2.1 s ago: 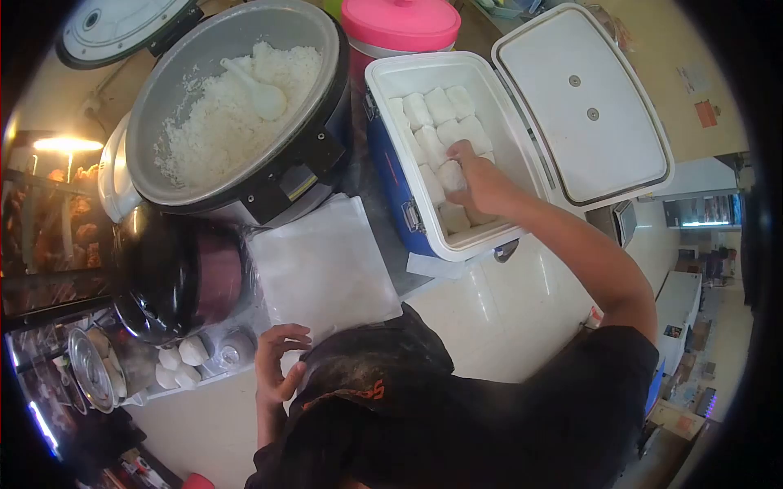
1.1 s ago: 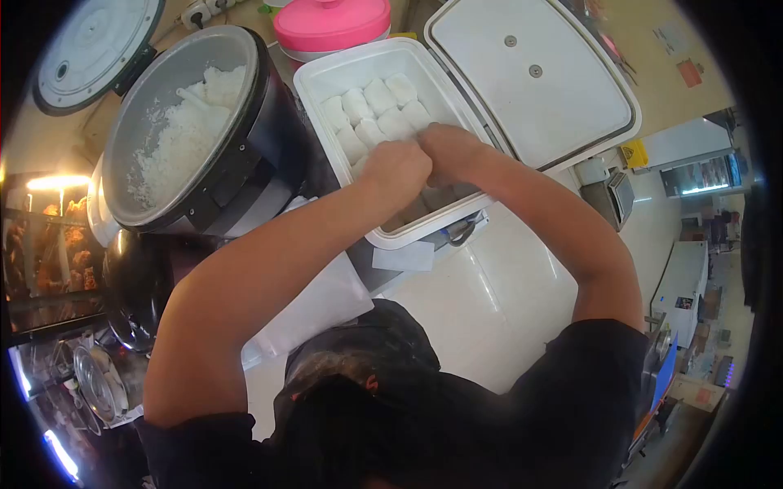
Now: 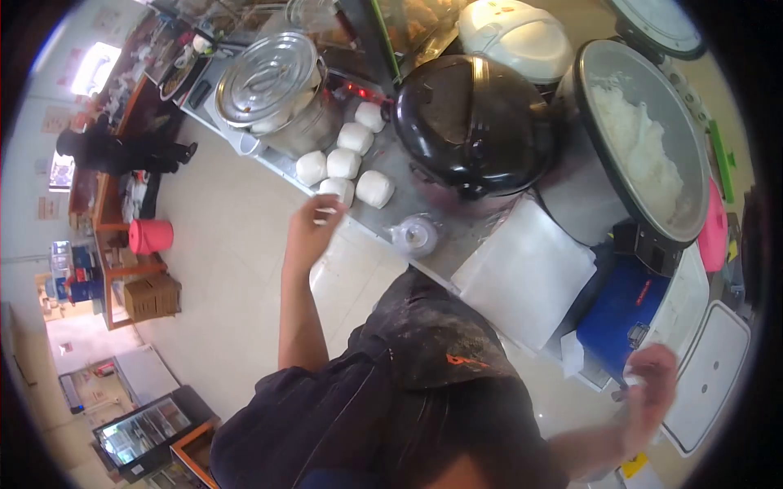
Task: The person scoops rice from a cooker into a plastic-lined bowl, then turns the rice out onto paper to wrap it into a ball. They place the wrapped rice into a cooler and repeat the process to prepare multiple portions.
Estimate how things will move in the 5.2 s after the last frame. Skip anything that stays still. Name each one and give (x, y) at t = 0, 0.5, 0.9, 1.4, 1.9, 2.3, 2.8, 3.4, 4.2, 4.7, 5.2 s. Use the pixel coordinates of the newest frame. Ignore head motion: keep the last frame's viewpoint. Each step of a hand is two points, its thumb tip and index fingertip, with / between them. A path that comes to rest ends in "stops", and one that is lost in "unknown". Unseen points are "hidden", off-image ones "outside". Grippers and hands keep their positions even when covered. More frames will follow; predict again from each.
paper-wrapped rice ball: (374, 188) (371, 189) (369, 203) (666, 359) (636, 350) (631, 349) (683, 390) (683, 390) hidden hidden hidden
paper-wrapped rice ball: (336, 192) (338, 188) (333, 194) (431, 275) (483, 295) (492, 284) (640, 393) (642, 362) (633, 352) hidden hidden
left hand: (345, 210)/(336, 202) (350, 194)/(334, 186) (343, 204)/(335, 189) (438, 290)/(416, 249) (487, 316)/(481, 278) (492, 310)/(491, 267) (624, 403)/(655, 371) (624, 327)/(644, 293) (584, 333)/(606, 288) (518, 337)/(537, 296) (315, 168)/(295, 179)
right hand: (632, 383)/(644, 353) (368, 197)/(389, 180) (363, 226)/(379, 191) (660, 359)/(674, 348) (626, 348)/(628, 348) (623, 352)/(623, 344) (624, 412)/(651, 373) (637, 362)/(642, 364) (625, 361)/(628, 352) (623, 353)/(629, 342) (658, 365)/(665, 350)

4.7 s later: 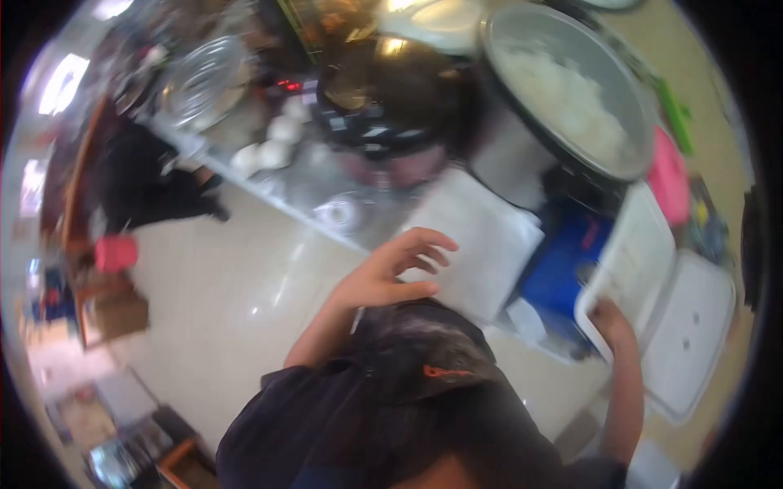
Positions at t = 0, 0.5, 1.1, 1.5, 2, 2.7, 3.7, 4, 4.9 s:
paper-wrapped rice ball: (247, 160) (247, 160) (236, 165) (359, 248) (477, 321) (602, 320) (604, 307) (601, 314) (596, 325)
paper-wrapped rice ball: (274, 154) (274, 154) (274, 154) (274, 154) (274, 154) (274, 154) (275, 155) (263, 156) (641, 296)
left hand: (433, 292)/(449, 246) (250, 161)/(233, 174) (243, 161)/(238, 162) (350, 270)/(355, 227) (468, 346)/(478, 263) (452, 276)/(461, 235) (286, 163)/(261, 156) (278, 157)/(258, 151) (668, 312)/(658, 291)
right hand: (584, 318)/(591, 307) (625, 321)/(632, 305) (624, 316)/(636, 287) (526, 364)/(527, 301) (475, 347)/(488, 302) (593, 316)/(606, 318) (608, 305)/(603, 301) (602, 297)/(614, 293) (629, 433)/(636, 410)

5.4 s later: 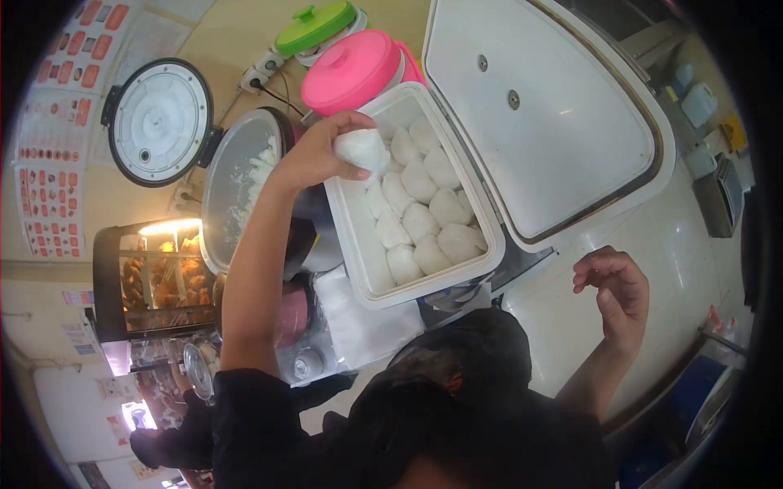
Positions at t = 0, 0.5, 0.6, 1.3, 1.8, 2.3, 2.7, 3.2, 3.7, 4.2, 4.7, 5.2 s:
paper-wrapped rice ball: (361, 150) (359, 152) (358, 156) (366, 144) hidden hidden hidden (347, 159) stops
paper-wrapped rice ball: (255, 352) (255, 352) (255, 352) (255, 352) (255, 352) (260, 348) (257, 352) (199, 372) (380, 157) (377, 151) hidden hidden
left hand: (363, 179)/(374, 126) (349, 166)/(369, 144) (343, 166)/(368, 150) (380, 141)/(369, 126) (254, 428)/(251, 404) (261, 347)/(259, 354) (257, 352)/(259, 350) (210, 385)/(194, 356) (365, 169)/(392, 146) (371, 170)/(368, 125) (222, 413)/(220, 394) (254, 319)/(259, 320)
right hand: (604, 296)/(594, 262) (596, 292)/(586, 265) (593, 294)/(585, 269) (561, 296)/(549, 267) (361, 333)/(340, 311) (361, 129)/(384, 108) (349, 135)/(374, 132) (374, 178)/(374, 140) (350, 220)/(356, 191) (377, 167)/(385, 153) (409, 129)/(409, 111) (413, 129)/(417, 116)

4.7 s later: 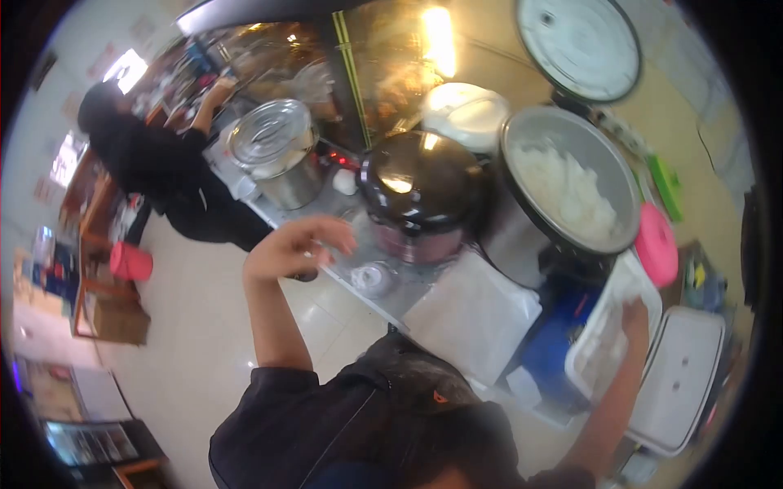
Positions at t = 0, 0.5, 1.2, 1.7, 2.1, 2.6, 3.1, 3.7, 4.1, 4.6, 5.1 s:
paper-wrapped rice ball: (345, 181) (348, 179) (353, 275) (653, 316) (630, 313) (637, 306) hidden hidden hidden hidden hidden
white rice paddle: (572, 201) (572, 201) (572, 201) (572, 201) (572, 201) (572, 201) (572, 201) (567, 193) (563, 182) (558, 166) (552, 206)
left hand: (330, 260)/(348, 234) (357, 174)/(353, 178) (352, 291)/(351, 252) (644, 312)/(662, 320) (620, 312)/(633, 322) (627, 324)/(636, 320) (509, 369)/(515, 352) (382, 292)/(380, 262) (384, 286)/(371, 257) (388, 281)/(380, 252) (390, 284)/(382, 251)
right hand: (626, 303)/(635, 297) (632, 312)/(636, 308) (614, 314)/(631, 303) (600, 319)/(613, 302) (596, 349)/(608, 333) (636, 439)/(652, 426) (652, 420)/(659, 394) (574, 175)/(569, 173) (576, 190)/(572, 187) (581, 183)/(575, 171) (606, 139)/(611, 137)

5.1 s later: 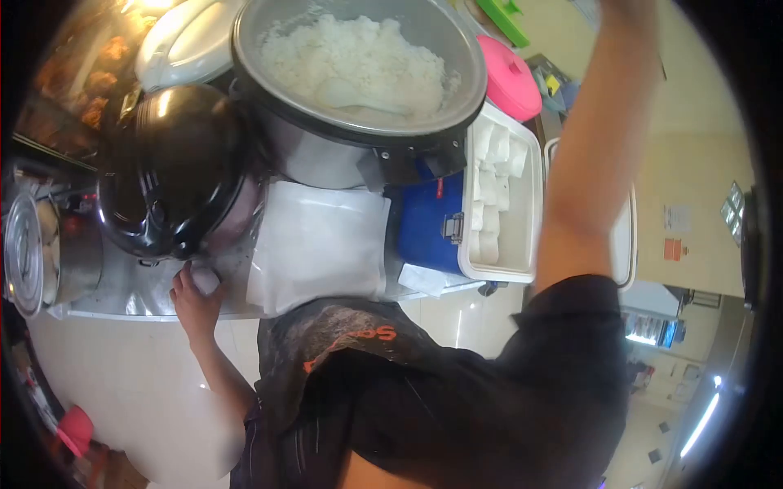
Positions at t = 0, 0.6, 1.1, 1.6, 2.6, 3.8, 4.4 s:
white rice paddle: (351, 95) hidden hidden (390, 61) hidden (400, 38) (397, 79)
plastic-lined bowl: (203, 280) (203, 287) (204, 285) (204, 288) (205, 278) (236, 312) (372, 187)
left hand: (221, 289)/(188, 264) (219, 293)/(188, 270) (221, 290)/(190, 270) (220, 293)/(189, 275) (219, 285)/(191, 266) (254, 353)/(250, 273) (385, 236)/(392, 156)
right hand: outside (396, 47)/(407, 32) (408, 63)/(400, 52) (410, 71)/(399, 58) (378, 103)/(360, 86) (429, 44)/(404, 39) (415, 78)/(393, 85)

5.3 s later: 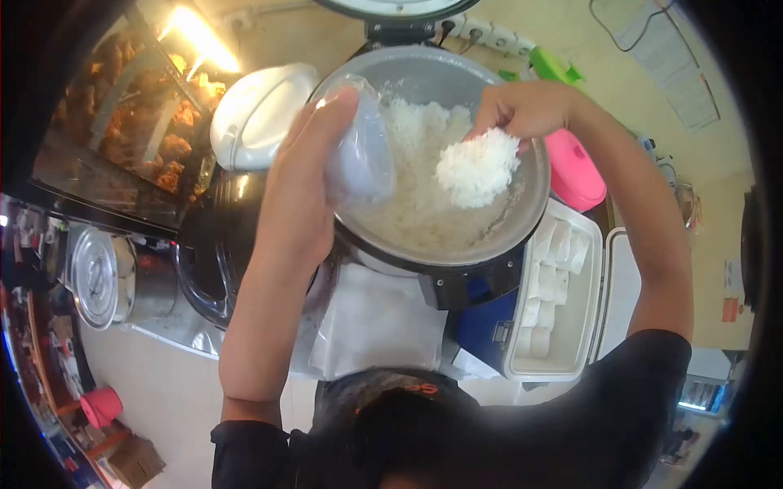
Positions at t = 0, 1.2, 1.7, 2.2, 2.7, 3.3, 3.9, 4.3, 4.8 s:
white rice paddle: (480, 165) (394, 182) (414, 225) (503, 110) (442, 194) (553, 222) (388, 326) (318, 329) (466, 160)
plastic-lined bowl: (357, 147) (271, 152) (262, 163) (366, 131) (410, 189) (430, 233) (379, 299) (312, 316) (260, 414)
left hand: (340, 99)/(362, 97) (208, 132)/(274, 96) (205, 141)/(257, 114) (319, 94)/(368, 78) (379, 139)/(431, 124) (371, 192)/(444, 160) (315, 274)/(372, 241) (258, 314)/(287, 273) (236, 416)/(241, 387)
right hand: (503, 149)/(468, 156) (418, 175)/(396, 176) (421, 214)/(403, 214) (538, 127)/(498, 115) (489, 268)/(439, 183) (546, 300)/(559, 205) (439, 352)/(415, 312) (385, 349)/(364, 321) (447, 153)/(442, 122)

